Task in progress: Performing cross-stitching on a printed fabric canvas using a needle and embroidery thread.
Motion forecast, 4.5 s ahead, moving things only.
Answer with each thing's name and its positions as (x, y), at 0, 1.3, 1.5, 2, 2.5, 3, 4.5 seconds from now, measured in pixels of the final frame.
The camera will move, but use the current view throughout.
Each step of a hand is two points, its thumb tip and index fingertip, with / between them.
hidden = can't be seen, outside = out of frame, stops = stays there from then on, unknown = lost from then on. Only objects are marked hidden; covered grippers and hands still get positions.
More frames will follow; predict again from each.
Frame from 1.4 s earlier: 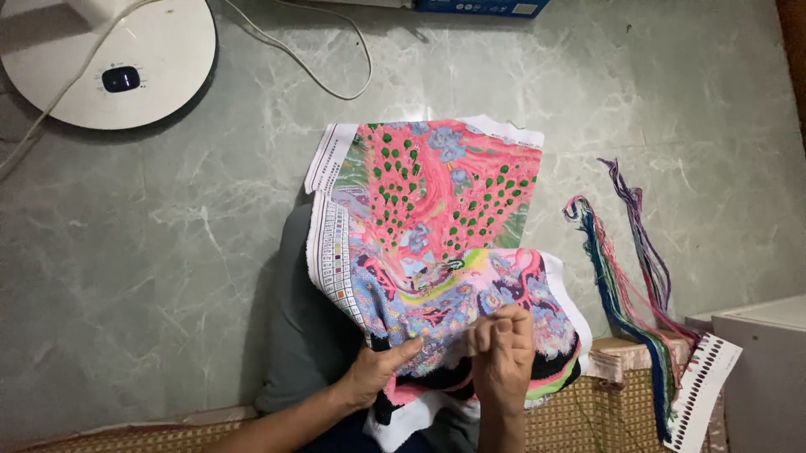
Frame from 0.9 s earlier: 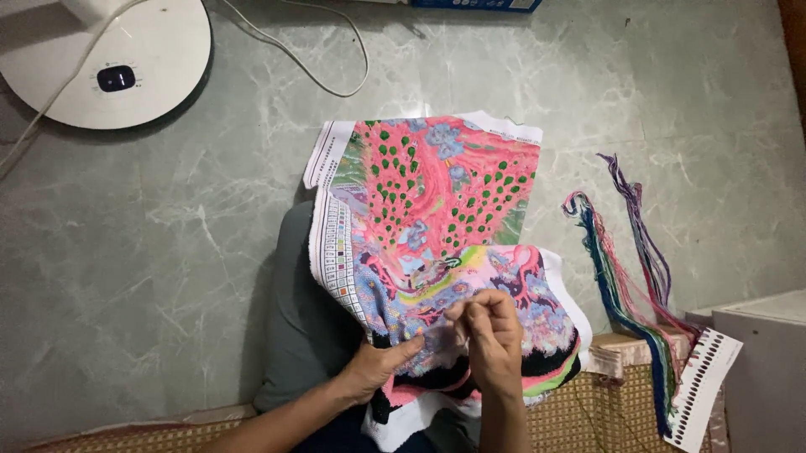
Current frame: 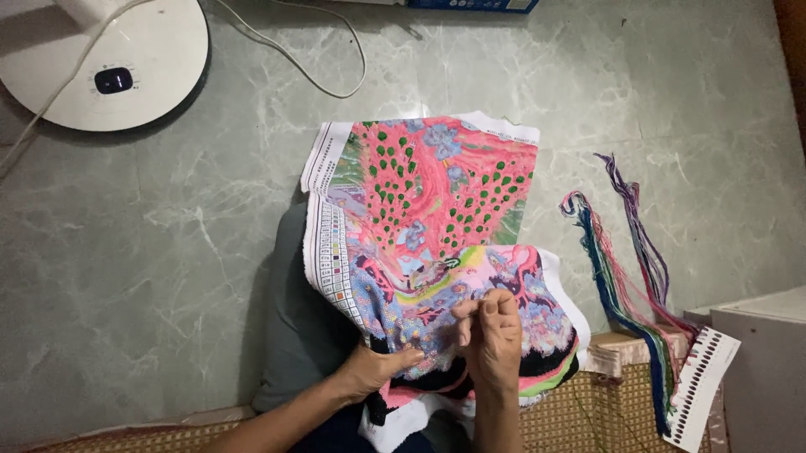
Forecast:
needle with embroidery thread: (465, 306) (424, 345) stops
left hand: (415, 358)/(419, 334) (412, 349)/(417, 323) (413, 348)/(418, 323) (415, 349)/(420, 322) (414, 343)/(417, 324) (410, 343)/(414, 314) (410, 346)/(419, 330)
right hand: (494, 304)/(488, 306) (429, 352)/(432, 341) (432, 351)/(431, 339) (429, 349)/(431, 336) (432, 355)/(428, 342) (436, 352)/(431, 338) (432, 350)/(424, 338)

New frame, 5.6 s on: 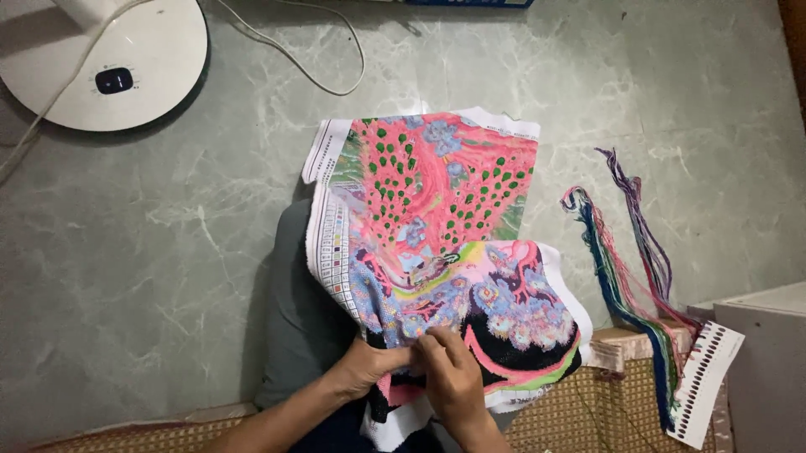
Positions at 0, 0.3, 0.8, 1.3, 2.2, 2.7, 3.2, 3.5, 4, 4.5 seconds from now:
needle with embroidery thread: (414, 344) (408, 347) (402, 364) (422, 346) stops
left hand: (416, 358)/(421, 324) (410, 352)/(415, 320) (408, 343)/(416, 331) stops
right hand: (418, 352)/(420, 338) (403, 357)/(408, 361) (377, 402)/(378, 401) (433, 355)/(431, 343) (432, 353)/(428, 338) (430, 354)/(426, 336) (429, 346)/(425, 335) stops

